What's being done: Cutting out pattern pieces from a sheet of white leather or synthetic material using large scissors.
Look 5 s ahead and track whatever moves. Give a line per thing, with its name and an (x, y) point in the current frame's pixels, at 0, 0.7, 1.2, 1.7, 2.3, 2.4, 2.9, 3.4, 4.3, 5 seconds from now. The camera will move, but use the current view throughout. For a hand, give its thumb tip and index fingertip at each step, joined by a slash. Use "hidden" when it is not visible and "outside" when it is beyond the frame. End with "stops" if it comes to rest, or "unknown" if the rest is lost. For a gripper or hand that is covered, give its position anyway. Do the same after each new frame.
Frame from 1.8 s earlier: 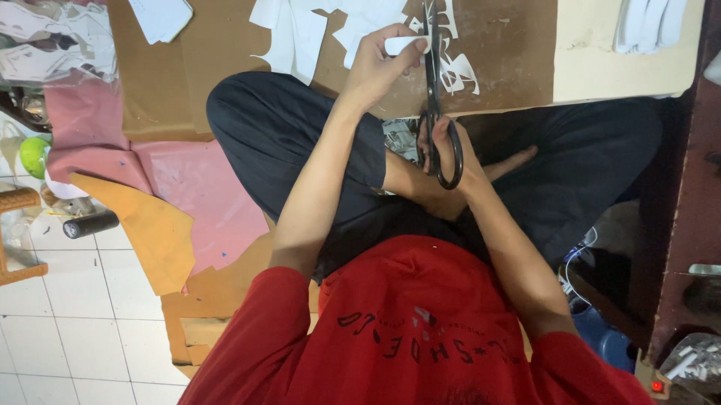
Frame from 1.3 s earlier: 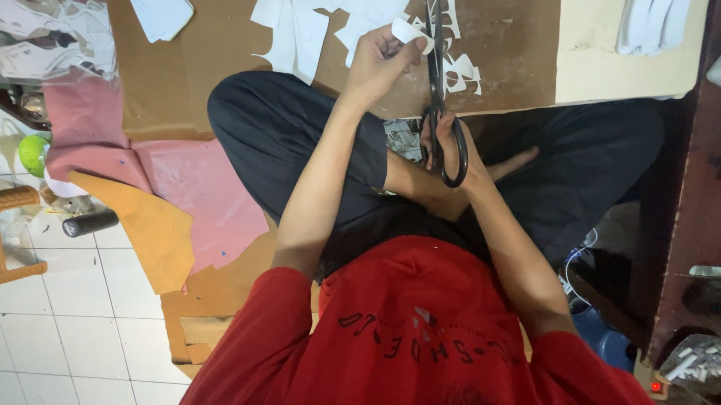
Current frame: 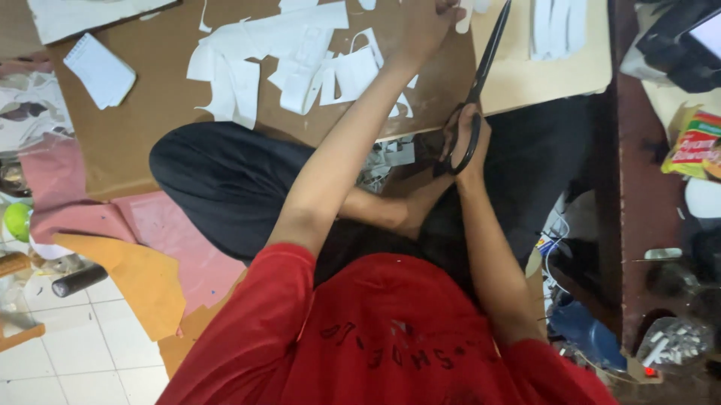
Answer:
large black scissors: (473, 99) (474, 98) (412, 116) (398, 113) (390, 85) (390, 83) (367, 139) (366, 140) (368, 143) (371, 136)
small white rounded strip: (464, 16) outside stops
white sheet with ragged cut edges: (349, 74) (349, 74) (337, 77) (306, 43) (283, 88) (279, 71) (288, 74) (297, 81) (295, 82) (306, 94)
left hand: (461, 13)/(454, 4) (426, 2)/(411, 1) (349, 75)/(342, 45) (310, 62)/(305, 44) (338, 100)/(335, 73) (333, 83)/(325, 51) (334, 87)/(327, 61) (344, 95)/(337, 72) (346, 96)/(338, 71) (355, 110)/(348, 80)
right hand: (476, 106)/(451, 125) (479, 105)/(450, 128) (398, 136)/(413, 134) (389, 136)/(394, 132) (356, 99)/(380, 87) (366, 95)/(379, 90) (363, 160)/(365, 162) (363, 161)/(363, 164) (360, 161)/(365, 170) (366, 159)/(367, 160)

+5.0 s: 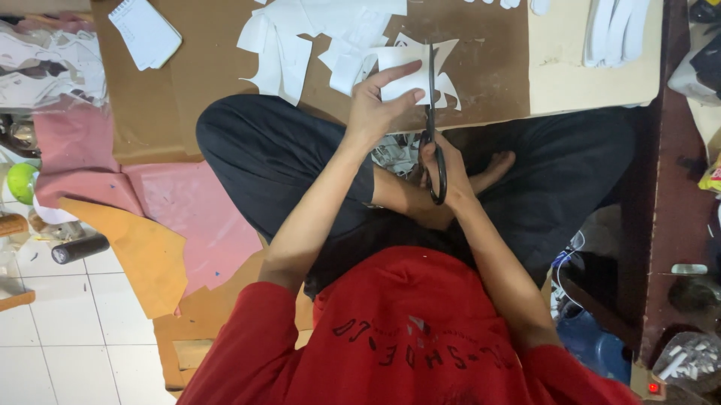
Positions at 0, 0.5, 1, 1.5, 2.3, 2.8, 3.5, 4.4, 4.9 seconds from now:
large black scissors: (431, 126) (432, 125) (437, 115) (443, 115) (439, 122) (436, 126) (417, 128) stops
white sheet with ragged cut edges: (408, 72) (407, 71) (415, 79) (414, 75) (407, 51) (407, 48) (416, 39) (424, 49) (425, 50)
left hand: (420, 98)/(418, 68) (420, 95)/(417, 63) (421, 108)/(425, 68) (412, 103)/(417, 59) (392, 80)/(386, 27) (388, 72)/(380, 21) (402, 70)/(393, 48) (405, 70)/(395, 43) (403, 67)/(396, 38)
right hand: (430, 147)/(418, 151) (427, 144)/(421, 159) (442, 134)/(421, 141) (448, 134)/(430, 144) (444, 141)/(433, 157) (441, 140)/(428, 158) (415, 145)/(408, 162) stops

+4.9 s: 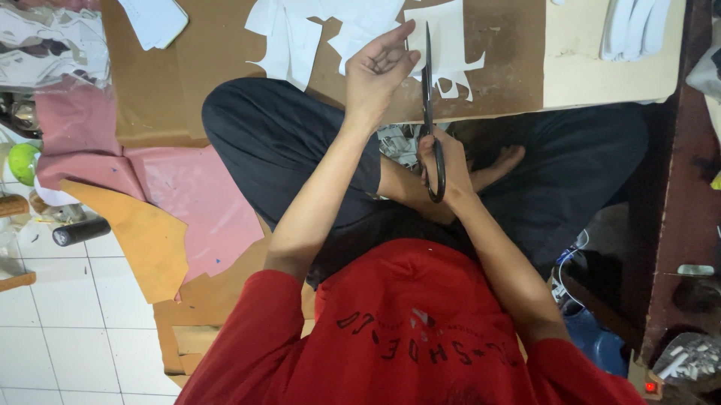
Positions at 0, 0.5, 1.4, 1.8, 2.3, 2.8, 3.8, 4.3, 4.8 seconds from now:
large black scissors: (429, 120) (428, 123) (431, 107) (428, 106) (427, 108) (429, 111) (430, 107) (431, 111) (470, 96)
white sheet with ragged cut edges: (439, 40) (437, 42) (441, 58) (442, 68) (436, 71) (413, 79) stops
small white rounded strip: hidden hidden hidden hidden (411, 56) (415, 48) (400, 46) (400, 33) (428, 31)
left hand: (415, 58)/(410, 28) (411, 60)/(409, 21) (418, 61)/(411, 27) (419, 60)/(422, 59) (411, 47)/(415, 53) (409, 45)/(413, 52) (413, 54)/(415, 51) (407, 49)/(406, 58) (422, 40)/(420, 38)
right hand: (426, 137)/(420, 155) (422, 136)/(422, 159) (431, 124)/(421, 141) (430, 124)/(413, 137) (431, 127)/(417, 143) (433, 129)/(421, 146) (440, 123)/(420, 141) (438, 126)/(423, 144) (448, 112)/(467, 122)

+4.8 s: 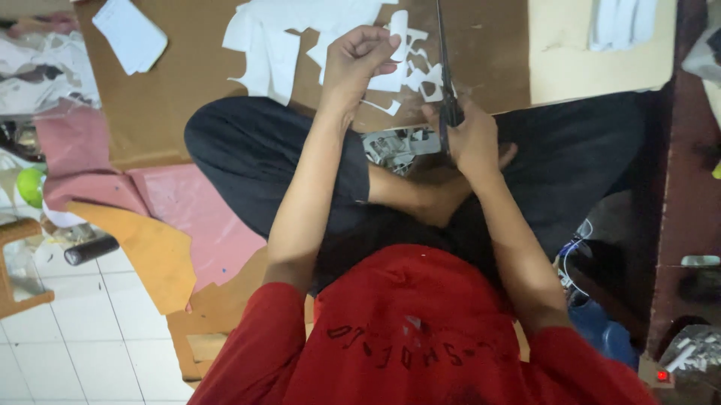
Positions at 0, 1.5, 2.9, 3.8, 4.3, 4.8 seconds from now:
large black scissors: (448, 96) (460, 79) (451, 78) (389, 144) (389, 124) (387, 126)
white sheet with ragged cut edges: (386, 77) (386, 77) (386, 49) (344, 14) (352, 48) (355, 48)
left hand: (393, 44)/(392, 41) (383, 7)/outside (379, 74)/(384, 52) (337, 37)/(323, 8) (359, 66)/(353, 36) (362, 66)/(355, 36)
right hand: (427, 113)/(449, 121) (448, 105)/(477, 96) (399, 91)/(416, 85) (385, 158)/(386, 164) (385, 140)/(382, 147) (388, 145)/(383, 152)

